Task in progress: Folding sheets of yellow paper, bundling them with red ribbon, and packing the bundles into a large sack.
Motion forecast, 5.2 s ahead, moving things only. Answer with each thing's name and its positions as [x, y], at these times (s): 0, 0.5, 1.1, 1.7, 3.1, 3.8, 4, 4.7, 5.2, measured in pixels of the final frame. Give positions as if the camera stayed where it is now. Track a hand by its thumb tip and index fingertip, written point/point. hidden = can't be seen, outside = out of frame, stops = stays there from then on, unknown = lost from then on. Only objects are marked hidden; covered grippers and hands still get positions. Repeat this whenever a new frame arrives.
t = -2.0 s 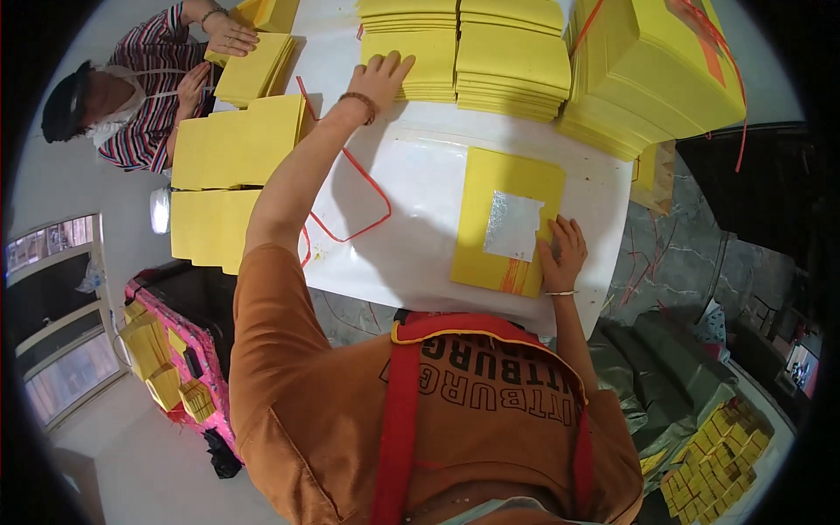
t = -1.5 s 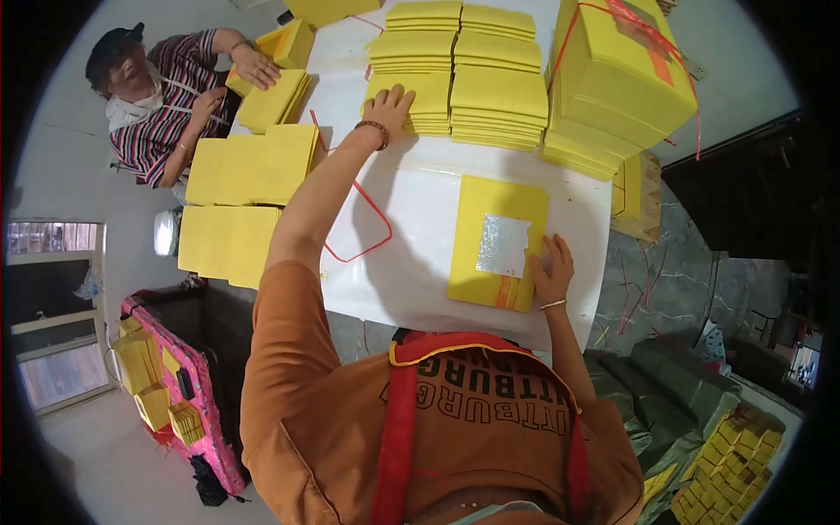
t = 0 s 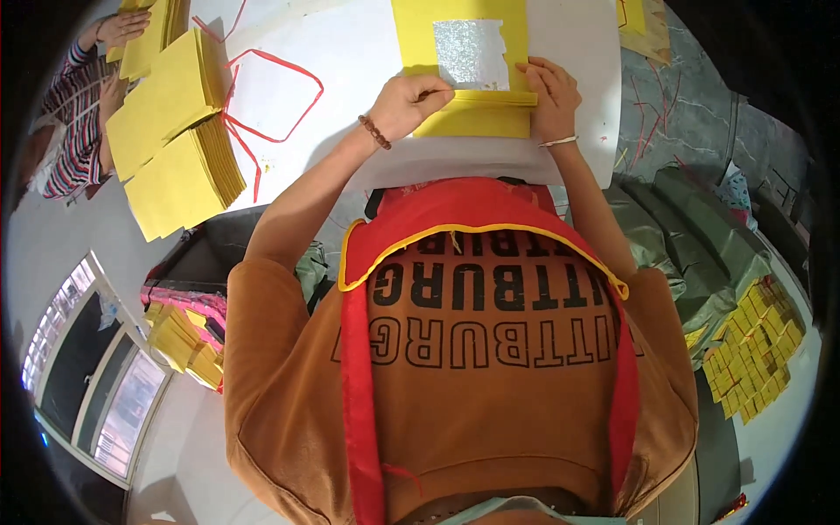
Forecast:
yellow paper sheets with silver foil: [466, 55] [467, 53] [469, 49] [483, 68] [471, 48] [473, 47] [453, 23] outside outside
left hand: [447, 96]/[446, 96] [447, 92]/[446, 94] [425, 102]/[437, 73] [422, 83]/[423, 75] [474, 72]/[471, 33] [451, 68]/[464, 45] [394, 32]/[426, 13] outside outside
right hand: [530, 72]/[520, 65] [532, 72]/[523, 65] [518, 97]/[525, 73] [514, 99]/[508, 79] [480, 69]/[489, 32] [522, 58]/[531, 26] [533, 71]/[553, 43] [508, 87]/[527, 51] [508, 92]/[531, 54]

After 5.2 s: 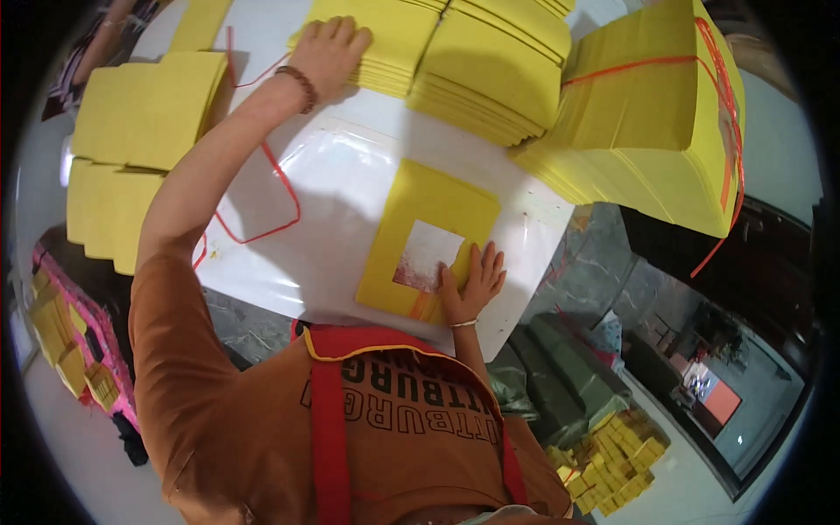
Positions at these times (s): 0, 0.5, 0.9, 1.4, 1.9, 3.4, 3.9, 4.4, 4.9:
yellow paper sheets with silver foil: [428, 244] [428, 244] [426, 233] [425, 232] [428, 224] [425, 265] [426, 231] stops
left hand: [342, 71]/[364, 36] [344, 61]/outside [389, 302]/[412, 281] [407, 283]/[404, 273] [407, 267]/[402, 263] [371, 268]/[381, 258] [383, 243]/[380, 231] [381, 244]/[378, 209] [379, 245]/[394, 224]
right hand: [443, 272]/[476, 247] [443, 260]/[472, 238] [439, 255]/[469, 232] [477, 261]/[468, 240] [477, 258]/[469, 239] [447, 288]/[459, 264] [450, 264]/[472, 240] [450, 261]/[462, 240] [449, 261]/[460, 241]

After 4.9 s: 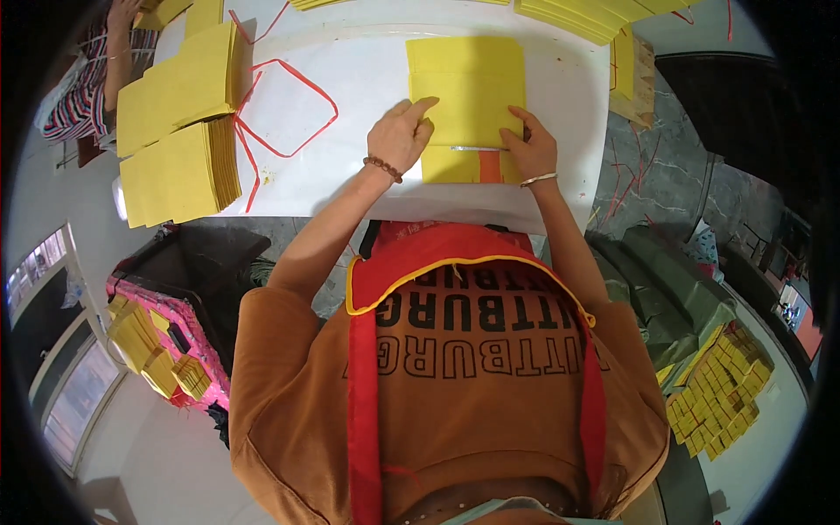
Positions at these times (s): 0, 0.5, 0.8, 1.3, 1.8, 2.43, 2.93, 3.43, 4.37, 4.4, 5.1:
yellow paper sheets with silver foil: [469, 108] [464, 111] [467, 106] [467, 105] [468, 102] [471, 105] outside outside outside stops
left hand: [424, 125]/[433, 102] [480, 137]/[489, 114] [476, 142]/[483, 121] [481, 142]/[485, 119] [448, 138]/[461, 99] [462, 129]/[478, 108] outside outside outside outside outside
right hand: [504, 132]/[510, 112] [499, 137]/[505, 117] [468, 129]/[478, 96] [466, 137]/[480, 101] [461, 132]/[478, 97] [525, 126]/[529, 108] [503, 131]/[513, 110] stops

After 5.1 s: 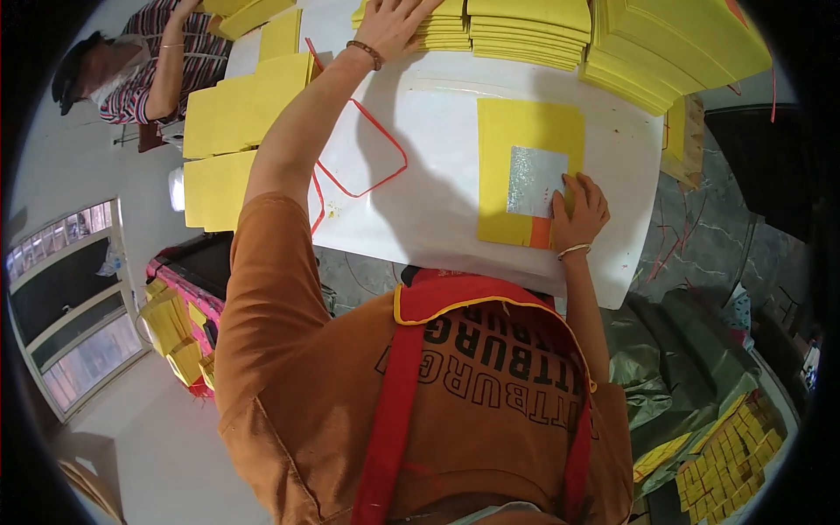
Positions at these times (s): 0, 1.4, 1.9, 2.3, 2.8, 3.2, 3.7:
yellow paper sheets with silver foil: [529, 173] [529, 173] [529, 173] [529, 173] [536, 178] [545, 183] [531, 196]
left hand: [424, 32]/outside [397, 24]/[448, 22] [411, 40]/[439, 0] [457, 139]/[439, 98] [499, 176]/[474, 143] [513, 146]/[516, 112] [485, 163]/[484, 143]
right hand: [559, 195]/[567, 179] [561, 191]/[567, 176] [557, 192]/[564, 176] [582, 199]/[590, 180] [566, 183]/[569, 169] [579, 218]/[584, 179] [584, 233]/[596, 202]

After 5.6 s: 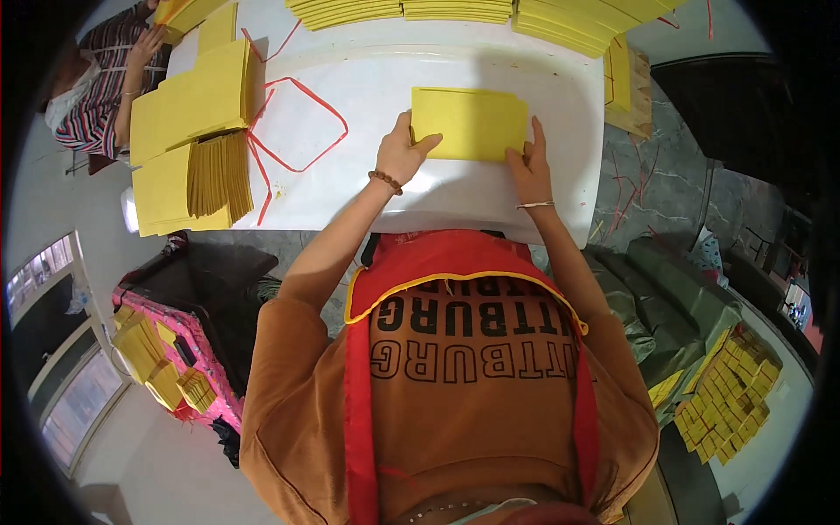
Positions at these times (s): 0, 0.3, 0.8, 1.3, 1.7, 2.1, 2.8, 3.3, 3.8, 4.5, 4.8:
yellow paper sheets with silver foil: [469, 125] [468, 122] [468, 122] [465, 123] [466, 120] [466, 118] [465, 69] [457, 40] [459, 47] [455, 42] [454, 27]
stack of folded yellow paper: [458, 10] [458, 10] [458, 10] [458, 10] [458, 10] [458, 10] [458, 10] [458, 10] [458, 10] outside outside
left hand: [439, 136]/[422, 120] [431, 127]/[414, 100] [430, 128]/[411, 93] [470, 155]/[477, 126] [457, 152]/[460, 108] [453, 151]/[472, 122] [449, 92]/[460, 71] [447, 72]/[457, 52] [462, 86]/[459, 52] [466, 80]/[462, 52] [470, 64]/[466, 36]
right hand: [507, 152]/[524, 121] [506, 140]/[514, 115] [505, 135]/[513, 114] [506, 137]/[519, 112] [463, 152]/[470, 119] [477, 148]/[480, 123] [508, 89]/[517, 66] [483, 68]/[482, 46] [467, 80]/[471, 54] [446, 14]/[456, 20] outside/[456, 5]

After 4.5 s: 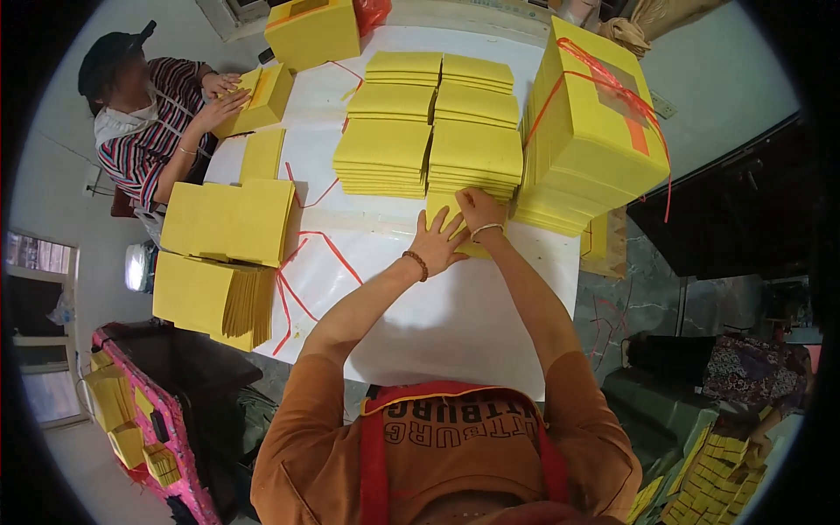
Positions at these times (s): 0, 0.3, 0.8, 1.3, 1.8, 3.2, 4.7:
yellow paper sheets with silver foil: [383, 143] [383, 143] [383, 143] [383, 143] [383, 137] [392, 110] [401, 71]
yellow paper sheets with silver foil: [462, 223] [463, 209] [465, 196] [473, 195] stops
stack of folded yellow paper: [382, 157] [382, 157] [382, 157] [382, 157] [382, 149] [391, 124] [399, 83]
stack of folded yellow paper: [475, 157] [478, 145] [478, 132] [479, 129] [479, 129] [478, 126] [482, 89]
stack of folded yellow paper: [391, 102] [391, 102] [391, 102] [391, 102] [391, 102] [399, 70] [407, 40]
stack of folded yellow paper: [476, 104] [477, 93] [475, 82] [476, 80] [476, 80] [479, 76] [482, 47]
stack of folded yellow paper: [403, 68] [403, 68] [403, 68] [403, 68] [403, 68] [409, 44] [416, 21]
stack of folded yellow paper: [476, 72] [475, 62] [473, 53] [475, 51] [475, 51] [479, 49] [481, 26]
left hand: [466, 257]/[466, 231] [471, 243]/[470, 216] [473, 227]/[470, 202] [388, 198]/[377, 199] [367, 168]/[374, 172] [376, 142]/[379, 145] [386, 98]/[386, 103]
right hand: [458, 195]/[464, 199] [461, 177]/[466, 183] [462, 165]/[470, 170] [436, 202]/[441, 186] [410, 174]/[424, 167] [481, 137]/[466, 151] [488, 100]/[474, 111]

